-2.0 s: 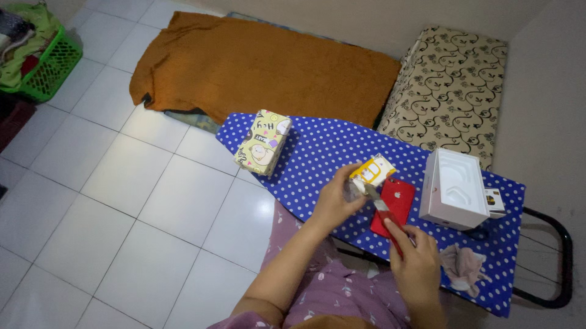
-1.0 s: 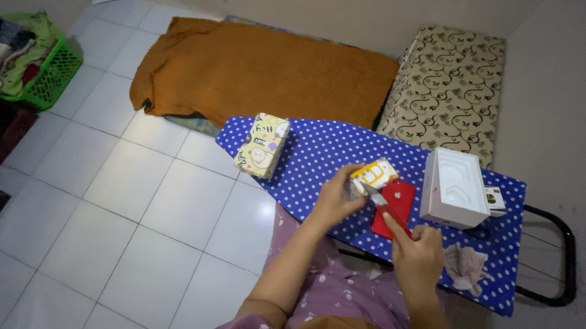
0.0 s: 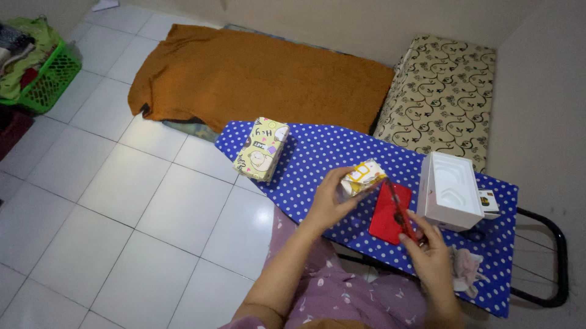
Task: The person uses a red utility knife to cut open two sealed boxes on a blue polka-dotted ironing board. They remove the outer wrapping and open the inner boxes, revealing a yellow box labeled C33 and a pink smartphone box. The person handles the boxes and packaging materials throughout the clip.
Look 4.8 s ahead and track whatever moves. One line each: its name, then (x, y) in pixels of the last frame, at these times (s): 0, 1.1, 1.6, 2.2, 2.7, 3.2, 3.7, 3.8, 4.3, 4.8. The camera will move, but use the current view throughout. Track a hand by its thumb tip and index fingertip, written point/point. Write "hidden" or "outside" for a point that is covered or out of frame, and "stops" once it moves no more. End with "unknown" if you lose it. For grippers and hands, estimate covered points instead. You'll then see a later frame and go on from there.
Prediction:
red utility knife: (401, 214) (422, 247) (422, 247) (422, 247) (422, 247) (422, 247) (422, 247) (422, 247) (408, 226) (399, 229)
yellow box in white car-and-heart wrapping paper: (363, 179) (357, 199) (358, 198) (358, 195) (351, 190) (355, 191) (347, 179) (342, 179) (336, 173) (336, 182)
left hand: (357, 197)/(351, 167) (343, 186)/(346, 187) (341, 174)/(345, 180) (369, 194)/(347, 182) (325, 161)/(329, 163) (336, 167)/(335, 171) (340, 187)/(330, 167) (339, 187)/(332, 172) (341, 198)/(344, 199) (296, 189)/(291, 188)
right hand: (400, 237)/(410, 212) (373, 192)/(383, 182) (378, 190)/(378, 191) (377, 194)/(380, 195) (371, 202)/(375, 206) (377, 200)/(390, 184) (347, 197)/(360, 169) (359, 200)/(375, 171) (408, 238)/(422, 228) (392, 237)/(409, 227)

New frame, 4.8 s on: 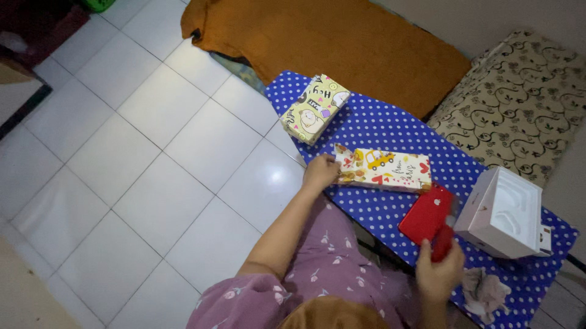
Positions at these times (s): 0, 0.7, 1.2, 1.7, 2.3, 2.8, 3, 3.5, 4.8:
red utility knife: (444, 239) (392, 155) (394, 156) (394, 160) (391, 161) (397, 166) (404, 164) (422, 160) (439, 172)
yellow box in white car-and-heart wrapping paper: (383, 169) (379, 166) (383, 168) (384, 171) (383, 171) (385, 175) (385, 172) (392, 171) (404, 187)
left hand: (339, 163)/(333, 161) (337, 150)/(333, 152) (354, 157)/(351, 159) (349, 160)/(349, 159) (349, 161)/(352, 161) (339, 163)/(341, 160) (334, 173)/(348, 155) (350, 170)/(359, 162) (403, 176)/(404, 166)
right hand: (426, 243)/(450, 239) (387, 168)/(398, 158) (389, 168)/(401, 157) (390, 171)/(401, 160) (387, 172)/(398, 158) (393, 174)/(402, 166) (396, 175)/(403, 166) (406, 174)/(406, 164) (413, 180)/(437, 171)

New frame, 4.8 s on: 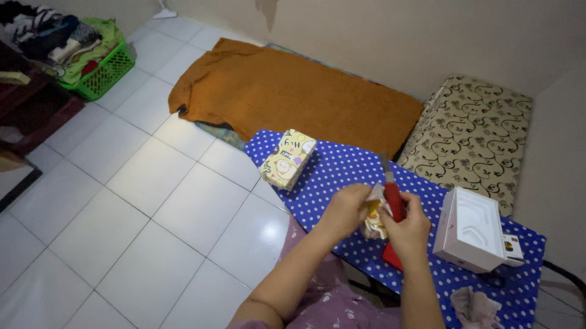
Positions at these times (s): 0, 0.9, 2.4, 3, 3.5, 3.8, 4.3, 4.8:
red utility knife: (392, 194) (388, 190) (372, 238) (362, 238) (364, 233) (367, 230) (368, 235) (383, 241)
yellow box in white car-and-heart wrapping paper: (374, 215) (373, 219) (365, 193) (362, 194) (363, 193) (363, 193) (366, 197) (372, 204)
left hand: (369, 204)/(368, 195) (371, 201)/(371, 193) (335, 218)/(342, 203) (338, 208)/(337, 204) (335, 212)/(338, 201) (334, 212)/(339, 203) (337, 205)/(339, 199) (351, 208)/(351, 204)
right hand: (380, 208)/(399, 196) (378, 208)/(395, 195) (371, 252)/(378, 232) (363, 251)/(366, 232) (364, 243)/(368, 226) (367, 241)/(371, 223) (372, 243)/(372, 230) (383, 255)/(389, 236)

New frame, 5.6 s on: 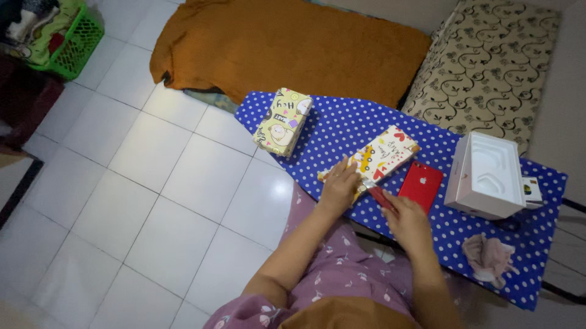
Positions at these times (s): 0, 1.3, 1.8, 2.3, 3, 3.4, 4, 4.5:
red utility knife: (380, 198) (385, 201) (390, 203) (385, 201) (386, 199) (386, 196) (398, 208) (402, 206)
yellow box in white car-and-heart wrapping paper: (375, 163) (377, 156) (382, 161) (382, 158) (384, 160) (387, 163) (387, 167) (378, 158)
left hand: (358, 180)/(357, 175) (355, 171)/(357, 165) (362, 166)/(364, 158) (359, 175)/(361, 169) (357, 175)/(361, 169) (359, 176)/(363, 171) (359, 172)/(362, 158) (364, 169)/(364, 167)
right hand: (383, 209)/(386, 191) (386, 212)/(392, 196) (394, 210)/(391, 199) (385, 215)/(392, 199) (390, 211)/(394, 194) (391, 208)/(396, 192) (414, 215)/(405, 209) (406, 213)/(405, 199)

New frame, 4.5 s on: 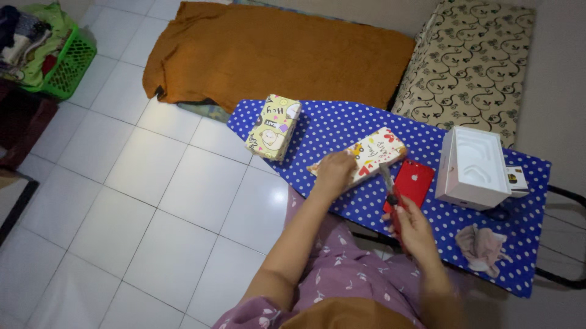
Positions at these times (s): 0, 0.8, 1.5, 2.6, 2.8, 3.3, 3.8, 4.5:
red utility knife: (394, 203) (383, 198) (390, 200) (388, 189) (392, 189) (391, 191) (395, 190) (408, 193)
yellow box in white car-and-heart wrapping paper: (366, 157) (361, 160) (361, 160) (362, 161) (365, 163) (365, 167) (365, 171) (365, 172)
left hand: (353, 169)/(354, 166) (368, 170)/(367, 168) (370, 174)/(368, 167) (354, 177)/(355, 171) (353, 181)/(357, 173) (351, 169)/(355, 162) (349, 169)/(354, 161) (333, 161)/(339, 142)
right hand: (397, 209)/(396, 196) (378, 203)/(388, 183) (390, 211)/(399, 190) (385, 195)/(376, 183) (387, 191)/(376, 179) (391, 200)/(382, 180) (390, 197)/(390, 178) (402, 199)/(402, 181)

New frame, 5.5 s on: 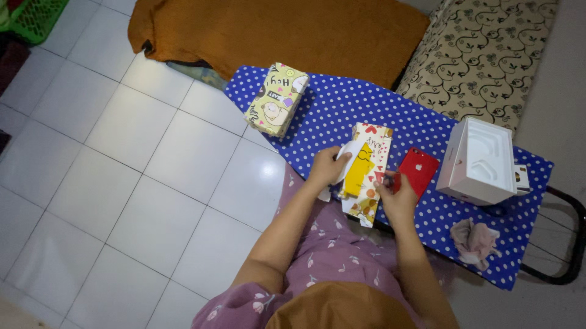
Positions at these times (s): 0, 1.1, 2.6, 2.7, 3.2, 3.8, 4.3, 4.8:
red utility knife: (390, 182) (386, 195) (407, 192) (409, 193) (407, 181) (410, 180) (414, 191) (400, 196)
yellow box in white car-and-heart wrapping paper: (365, 170) (360, 176) (361, 175) (359, 175) (359, 174) (360, 173) (349, 167) (347, 149)
left hand: (350, 155)/(345, 154) (366, 151)/(369, 145) (365, 157)/(374, 153) (368, 161)/(368, 159) (370, 166)/(372, 160) (369, 164)/(373, 155) (357, 156)/(368, 151) (342, 163)/(357, 151)
right hand: (376, 183)/(385, 175) (392, 209)/(388, 187) (412, 205)/(407, 182) (413, 206)/(408, 183) (406, 190)/(396, 173) (407, 186)/(399, 170) (411, 204)/(414, 184) (399, 201)/(403, 183)

